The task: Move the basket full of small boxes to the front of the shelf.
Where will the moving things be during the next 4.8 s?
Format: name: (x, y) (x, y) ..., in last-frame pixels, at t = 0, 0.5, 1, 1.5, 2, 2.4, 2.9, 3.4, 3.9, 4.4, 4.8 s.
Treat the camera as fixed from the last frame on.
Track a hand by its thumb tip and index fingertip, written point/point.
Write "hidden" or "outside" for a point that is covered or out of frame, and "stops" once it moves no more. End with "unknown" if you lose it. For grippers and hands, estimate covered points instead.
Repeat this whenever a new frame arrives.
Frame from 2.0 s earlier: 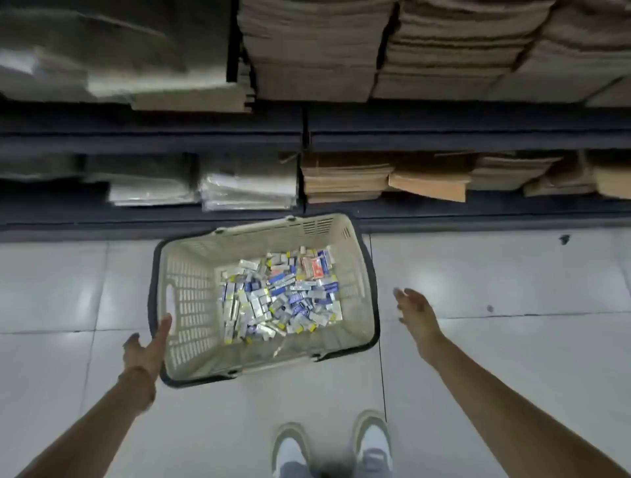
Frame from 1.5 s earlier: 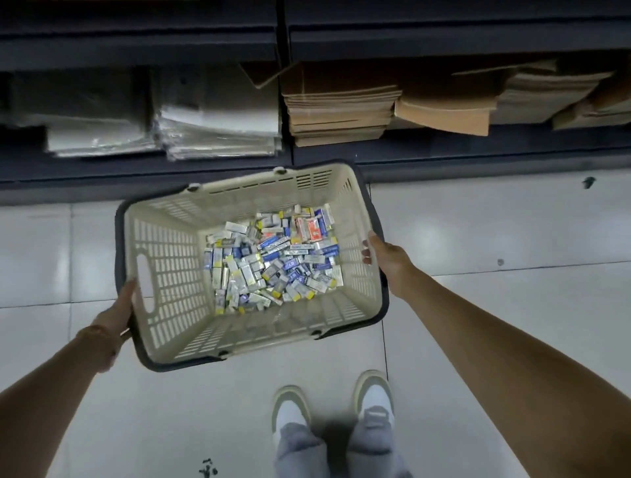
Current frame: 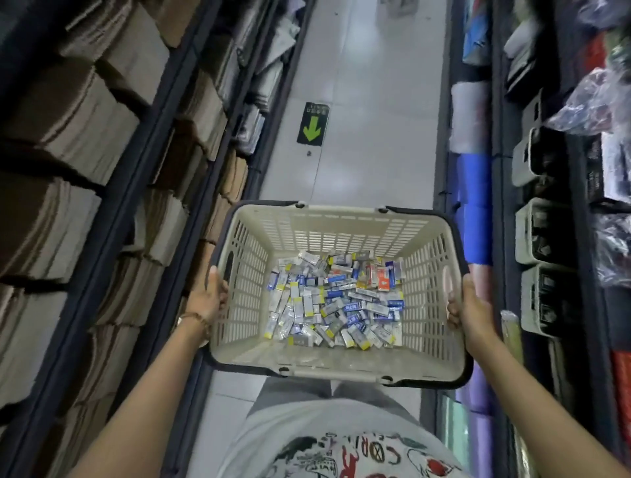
beige shopping basket with black rim: (337, 294) (368, 123) outside outside outside outside outside outside outside outside outside
left hand: (217, 264)/(226, 296) (271, 85)/(277, 112) outside outside outside outside outside outside outside outside outside
right hand: (464, 274)/(449, 298) (482, 125)/(463, 147) outside outside outside outside outside outside outside outside outside

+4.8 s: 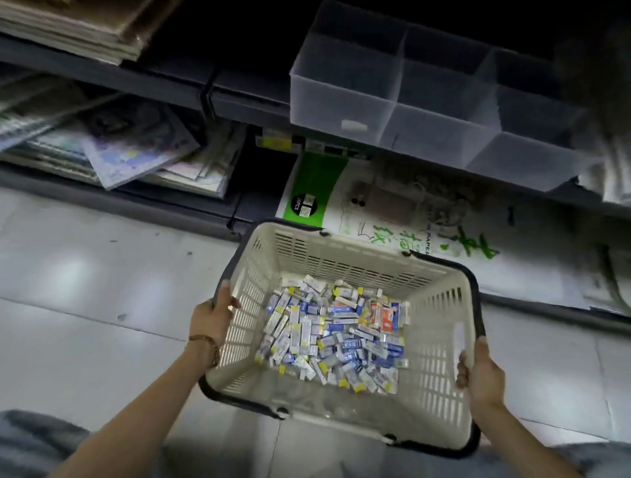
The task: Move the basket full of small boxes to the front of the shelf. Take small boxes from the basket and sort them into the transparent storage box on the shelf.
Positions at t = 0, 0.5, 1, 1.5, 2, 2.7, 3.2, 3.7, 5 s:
beige shopping basket with black rim: (343, 335) (351, 336) (355, 327) stops
bunch of small white and yellow boxes: hidden hidden hidden hidden (309, 326) (352, 279) (367, 173) (408, 241) (404, 244)
left hand: (225, 281)/(239, 312) (230, 277)/(232, 288) (296, 315)/(294, 319) (296, 310)/(292, 312) (300, 335)/(293, 324) (351, 266)/(356, 287) (380, 167)/(381, 172) (426, 237)/(415, 242) (403, 230)/(418, 237)
right hand: (479, 338)/(457, 362) (485, 324)/(477, 322) (356, 340)/(358, 328) (310, 331)/(321, 304) (310, 333)/(318, 318) (348, 279)/(347, 268) (465, 219)/(462, 214) (454, 235)/(447, 241) (436, 253)/(424, 236)

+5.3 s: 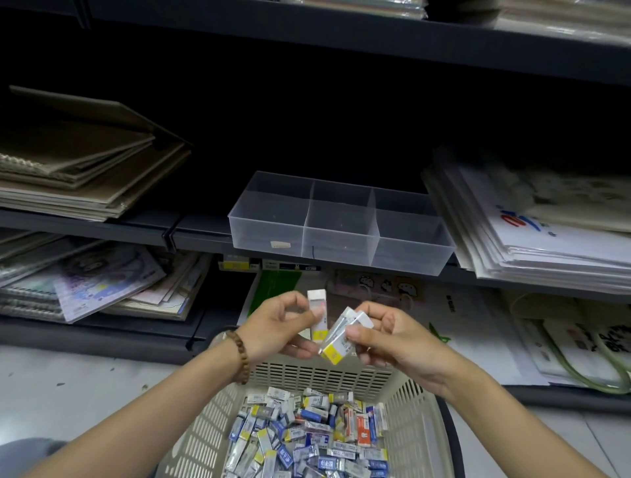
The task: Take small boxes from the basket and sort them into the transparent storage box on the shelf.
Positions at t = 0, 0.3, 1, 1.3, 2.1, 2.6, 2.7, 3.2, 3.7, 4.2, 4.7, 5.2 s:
bunch of small white and yellow boxes: (337, 330) (340, 320) (284, 188) (264, 208) (260, 216) (258, 224) stops
bunch of small white and yellow boxes: hidden hidden hidden hidden hidden hidden hidden (266, 445) (249, 415) (225, 427) (228, 405) (236, 420)
left hand: (325, 313)/(319, 320) (338, 335)/(346, 310) (237, 185)/(240, 169) (242, 208)/(244, 196) (245, 214)/(251, 205) (243, 307)/(244, 290) (252, 366)/(252, 348) (271, 460)/(258, 462) (255, 417)/(250, 411) (231, 413)/(237, 413) (238, 396)/(237, 401) (239, 407)/(239, 414)
right hand: (343, 334)/(342, 329) (340, 329)/(341, 320) (287, 184)/(278, 178) (257, 206)/(271, 189) (249, 211)/(257, 219) (312, 257)/(306, 248) (319, 333)/(315, 326) (313, 471)/(320, 464) (278, 456)/(283, 445) (275, 444)/(282, 442) outside outside

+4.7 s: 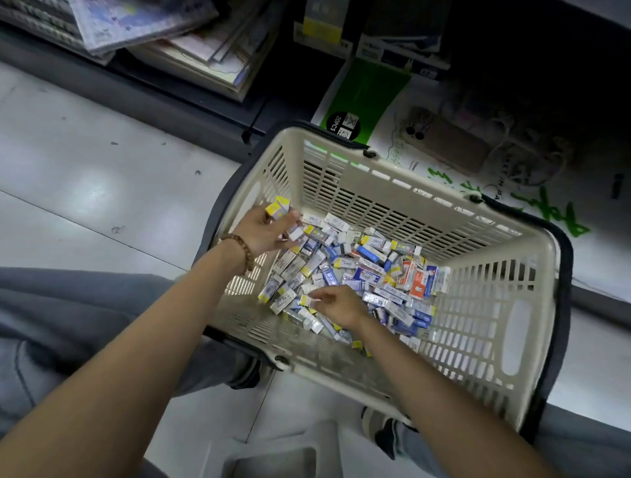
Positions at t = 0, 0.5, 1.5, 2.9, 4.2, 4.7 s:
bunch of small white and yellow boxes: (286, 218) (291, 234) (491, 131) outside outside outside
left hand: (299, 212)/(296, 216) (297, 224)/(294, 229) (497, 68)/(505, 100) outside outside (307, 220)/(307, 207)
right hand: (310, 305)/(310, 298) (309, 308)/(313, 300) (540, 125)/(537, 120) outside outside (395, 248)/(393, 242)

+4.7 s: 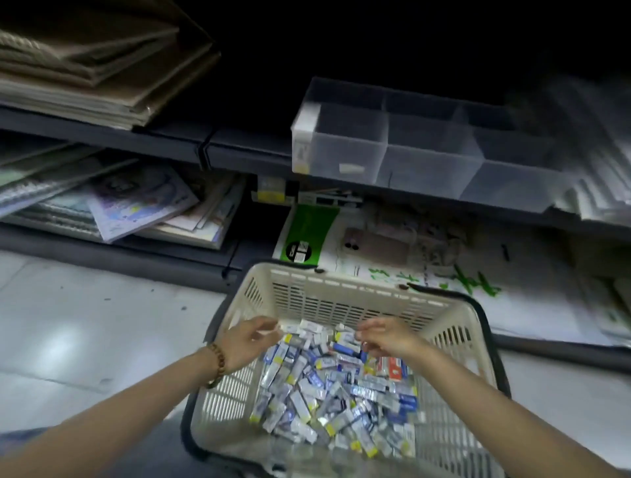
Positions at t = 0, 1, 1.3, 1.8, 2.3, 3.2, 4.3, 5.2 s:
bunch of small white and yellow boxes: hidden hidden (287, 353) (278, 331) (295, 305) (352, 301) (375, 265) (371, 267)
left hand: (282, 330)/(281, 319) (302, 378)/(295, 367) (290, 351)/(284, 353) (278, 330)/(274, 329) (301, 308)/(302, 307) (369, 305)/(373, 290) (349, 237)/(335, 239) (394, 279)/(393, 235)
right hand: (356, 337)/(355, 332) (327, 389)/(328, 367) (301, 403)/(302, 375) (298, 406)/(298, 393) (344, 347)/(351, 339) (375, 280)/(363, 282) (405, 256)/(387, 244) (393, 255)/(383, 239)

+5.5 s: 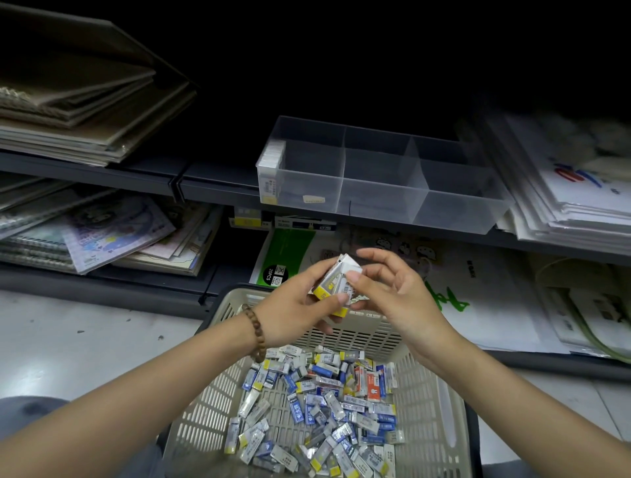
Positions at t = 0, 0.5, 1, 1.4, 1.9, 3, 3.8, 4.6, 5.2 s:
bunch of small white and yellow boxes: (337, 283) (337, 233) (334, 139) (318, 181) (319, 185) (294, 164) stops
bunch of small white and yellow boxes: hidden hidden hidden hidden hidden hidden (286, 369) (309, 371) (298, 356)
left hand: (348, 295)/(352, 254) (338, 242)/(331, 229) (245, 122)/(248, 106) (265, 157)/(268, 143) (266, 161)/(269, 145) (278, 376)/(272, 357) (291, 360)/(289, 366) (313, 361)/(303, 362) (301, 344)/(305, 351)
right hand: (348, 275)/(350, 255) (351, 229)/(337, 218) (314, 107)/(324, 111) (290, 167)/(308, 156) (287, 159)/(292, 172) (363, 386)/(362, 391) (341, 372)/(355, 367) (344, 363)/(340, 363) (355, 357)/(359, 356)

